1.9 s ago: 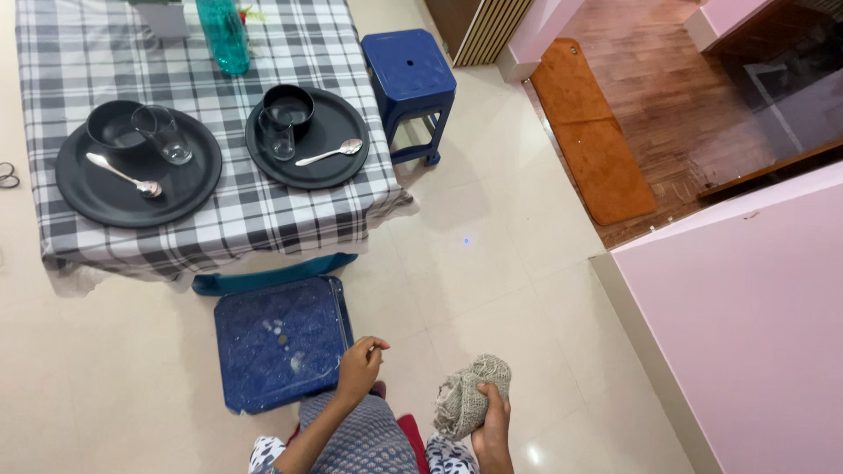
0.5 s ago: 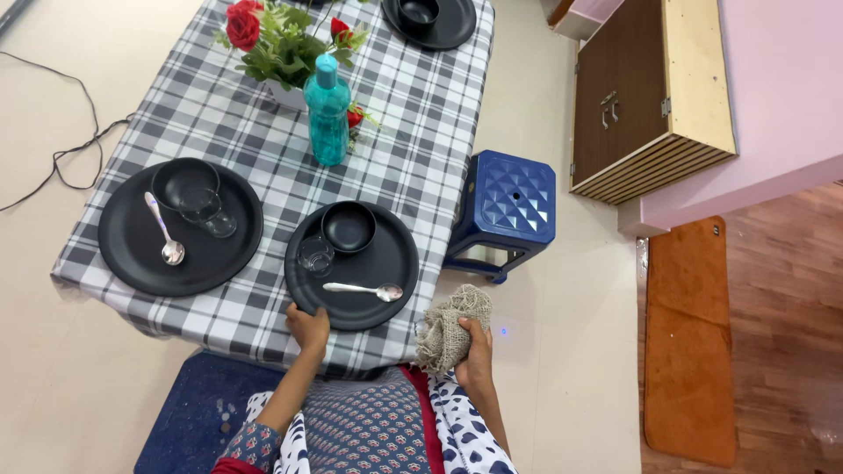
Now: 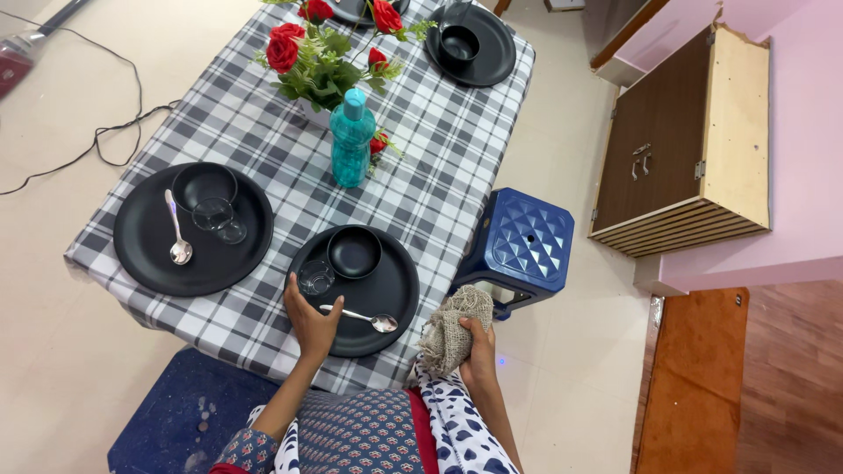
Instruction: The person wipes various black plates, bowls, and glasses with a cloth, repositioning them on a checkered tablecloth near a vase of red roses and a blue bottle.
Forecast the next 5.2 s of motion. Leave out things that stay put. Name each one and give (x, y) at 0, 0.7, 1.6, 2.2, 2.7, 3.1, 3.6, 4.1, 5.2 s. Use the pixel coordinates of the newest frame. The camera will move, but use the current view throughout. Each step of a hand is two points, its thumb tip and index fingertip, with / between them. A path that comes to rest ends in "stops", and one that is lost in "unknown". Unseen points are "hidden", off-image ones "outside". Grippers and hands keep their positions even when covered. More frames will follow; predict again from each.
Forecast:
beige knitted cloth: (454, 329) (456, 318) (462, 319) (462, 323) (455, 332) (401, 328) (351, 285) (330, 310) (435, 407)
black plate: (353, 291) (353, 291) (353, 291) (353, 291) (353, 291) (347, 314) (298, 300) (275, 303) (362, 335)
clear drinking glass: (315, 276) (313, 200) (295, 198) stops
small black bowl: (354, 252) (354, 252) (388, 205) (377, 207) stops
silver spoon: (361, 317) (361, 317) (361, 317) (408, 251) (404, 223) stops
left hand: (342, 299)/(291, 275) (331, 206)/(298, 184) (389, 235)/(369, 224) (408, 260)/(402, 254) (310, 293)/(286, 276) (312, 333)/(311, 317) (265, 342)/(265, 300) (247, 360)/(232, 306) (281, 310)/(257, 282)
right hand: (465, 321)/(466, 305) (466, 306)/(468, 298) (473, 308)/(474, 302) (475, 311)/(475, 307) (471, 318)/(464, 314) (416, 318)/(408, 302) (345, 284)/(355, 254) (325, 313)/(338, 280) (444, 361)/(435, 351)

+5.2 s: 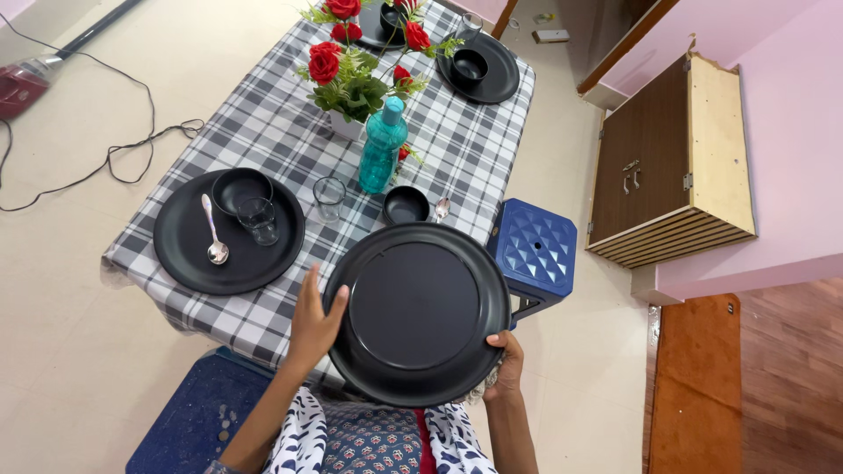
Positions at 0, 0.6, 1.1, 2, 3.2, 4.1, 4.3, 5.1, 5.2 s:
beige knitted cloth: (485, 382) (399, 296) (430, 279) (470, 366) (449, 301) (430, 337) (447, 323) (468, 357) (476, 357)
black plate: (416, 313) (408, 280) (398, 291) (364, 301) stops
clear drinking glass: (329, 196) (329, 196) (329, 196) (329, 196) (394, 313) (415, 314) (400, 328) (354, 269) (349, 262)
left hand: (346, 287)/(315, 263) (367, 305)/(372, 315) (391, 319)/(376, 328) (358, 364)/(374, 329) (411, 333)/(412, 322) (413, 356)/(423, 336) (407, 354)/(409, 342) (390, 259)/(384, 239) (402, 243)/(400, 219)
right hand: (492, 338)/(481, 330) (388, 317)/(390, 283) (416, 294)/(433, 259) (509, 355)/(497, 344) (439, 312)/(433, 285) (452, 297)/(424, 296) (466, 293)/(451, 292) (495, 338)/(480, 336) (503, 339)/(487, 335)

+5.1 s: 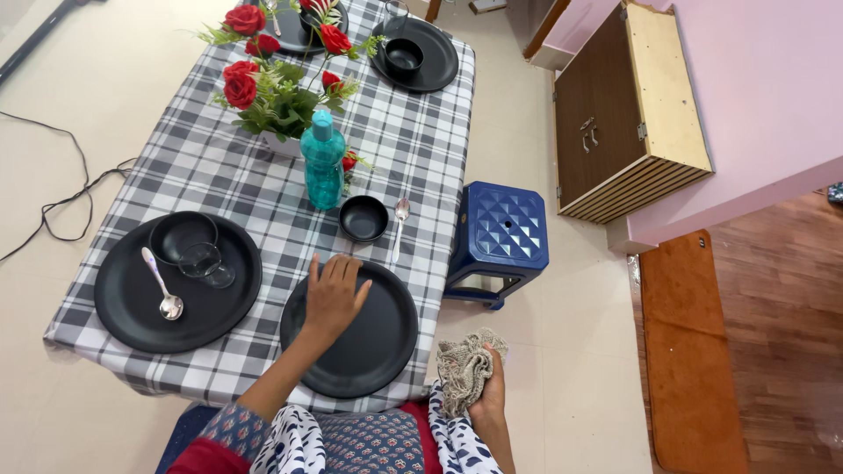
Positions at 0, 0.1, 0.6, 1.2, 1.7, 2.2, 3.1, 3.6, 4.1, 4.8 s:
beige knitted cloth: (466, 369) (474, 367) (455, 318) (441, 362) (424, 380) (422, 400) (469, 388) (494, 349) (513, 315) (491, 257)
small black bowl: (364, 219) (366, 220) (437, 277) (408, 335) (404, 353) (404, 366) (374, 325) (394, 287) stops
silver spoon: (399, 228) (399, 228) (399, 228) (399, 228) (399, 228) (399, 228) (399, 228) (399, 228) (422, 213) (462, 287)
left hand: (366, 285)/(356, 266) (378, 264)/(370, 239) (428, 265)/(427, 278) (375, 287)/(395, 300) (399, 339)/(397, 313) (407, 363)/(408, 329) (359, 323)/(350, 308) (403, 316)/(391, 300) (427, 235)/(412, 226) (462, 290)/(459, 291)
right hand: (490, 344)/(475, 343) (498, 344)/(482, 341) (478, 304)/(463, 302) (447, 312)/(424, 303) (444, 347)/(428, 340) (414, 379)/(412, 353) (493, 373)/(478, 361) (517, 334)/(498, 324) (532, 301)/(517, 297) (496, 240)/(510, 231)

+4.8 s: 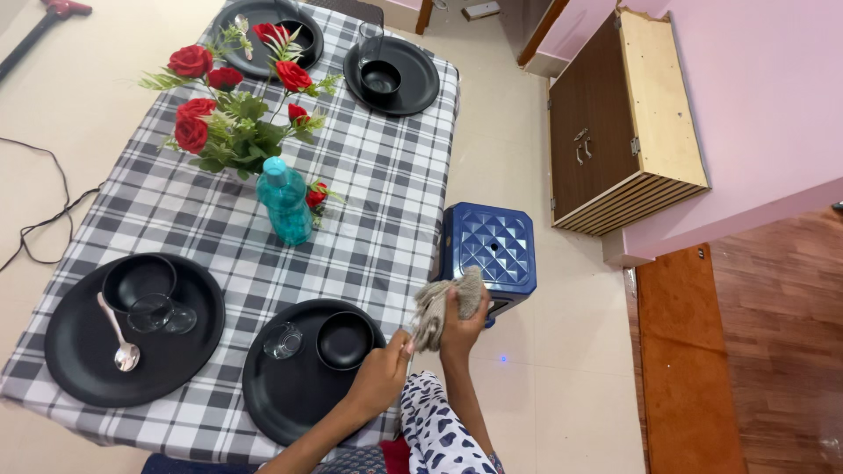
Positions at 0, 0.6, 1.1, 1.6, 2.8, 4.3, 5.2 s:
beige knitted cloth: (445, 305) (380, 440) (429, 472) outside (647, 454) (574, 190) (571, 146)
black plate: (315, 373) (315, 373) (315, 373) (303, 378) (390, 117) stops
silver spoon: (410, 345) (350, 391) (301, 414) (389, 126) stops
left hand: (410, 348)/(409, 346) (355, 384)/(346, 366) (288, 402)/(284, 403) (326, 456)/(331, 427) (466, 398)/(464, 386) (491, 296)/(482, 300) (549, 177)/(538, 184)
right hand: (448, 288)/(466, 275) (359, 417)/(357, 403) (424, 448)/(423, 443) (428, 471)/(429, 466) (656, 428)/(652, 423) (566, 169)/(558, 178) (561, 133)/(553, 145)

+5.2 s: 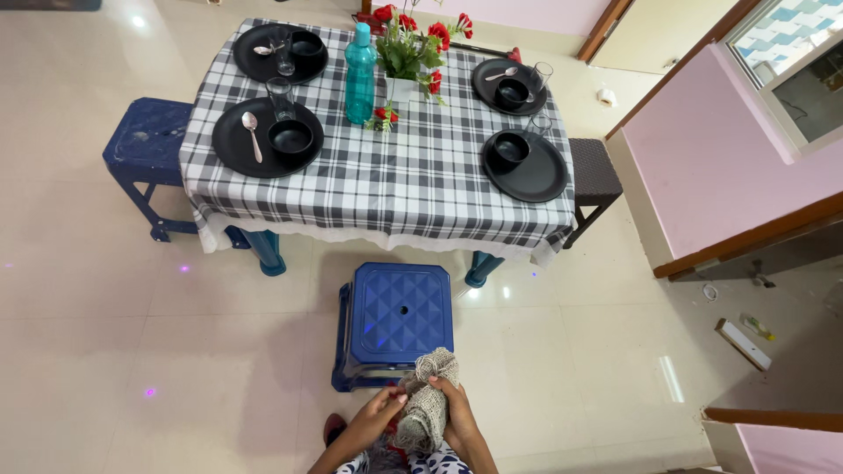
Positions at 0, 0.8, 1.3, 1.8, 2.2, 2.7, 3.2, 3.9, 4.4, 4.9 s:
beige knitted cloth: (425, 399) (538, 396) (515, 322) (509, 192) (486, 178) (468, 153) (451, 137) (435, 137) (445, 142) (437, 139)
teal plastic water bottle: (360, 76) (360, 76) (360, 76) (360, 76) (360, 76) (360, 76) (269, 43) (259, 166) stops
white vase of red roses: (404, 59) (404, 59) (404, 59) (404, 59) (404, 59) (404, 59) (404, 59) (404, 59) outside (309, 56)
left hand: (402, 397)/(407, 395) (519, 380)/(509, 380) (497, 312)/(490, 318) (464, 215)/(460, 221) (434, 224)/(431, 231) (322, 153)/(291, 173) (274, 116)/(237, 123) (305, 135)/(299, 161) (276, 104)/(278, 119) (288, 131)/(291, 138)
right hand: (432, 376)/(423, 376) (551, 373)/(540, 374) (521, 298)/(511, 298) (504, 172)/(495, 180) (478, 161)/(471, 170) (462, 130)/(452, 145) (446, 118)/(441, 132) (428, 117)/(427, 129) (441, 125)/(437, 135) (430, 120)/(429, 132)

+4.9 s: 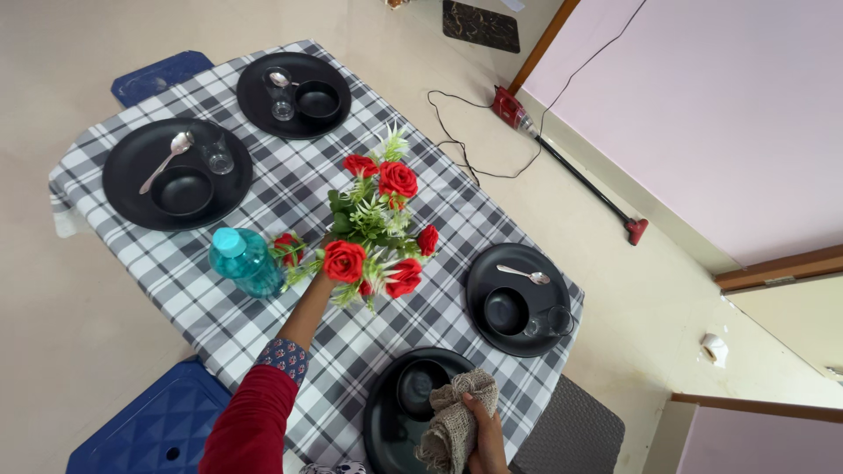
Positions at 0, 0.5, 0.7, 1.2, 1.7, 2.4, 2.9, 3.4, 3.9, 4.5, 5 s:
beige knitted cloth: (456, 420) (521, 413) (550, 434) outside outside outside outside outside outside outside outside
white vase of red roses: (366, 234) (376, 257) stops
small black bowl: (421, 388) (421, 388) (415, 384) (399, 337) (418, 361) stops
clear drinking glass: (457, 387) (457, 387) (457, 387) (457, 387) (457, 361) (479, 380) stops
black plate: (424, 416) (424, 416) (424, 416) (424, 416) (424, 416) (424, 416) outside outside outside outside outside
left hand: (343, 230)/(347, 233) (371, 369)/(372, 364) (412, 417)/(392, 408) (398, 340)/(399, 346) (448, 365)/(445, 344) (376, 455)/(335, 457) outside outside outside outside outside
right hand: (468, 393)/(462, 391) (567, 404)/(539, 373) (604, 419)/(570, 384) outside/(599, 447) outside/(627, 468) outside outside outside outside/(492, 473) outside outside

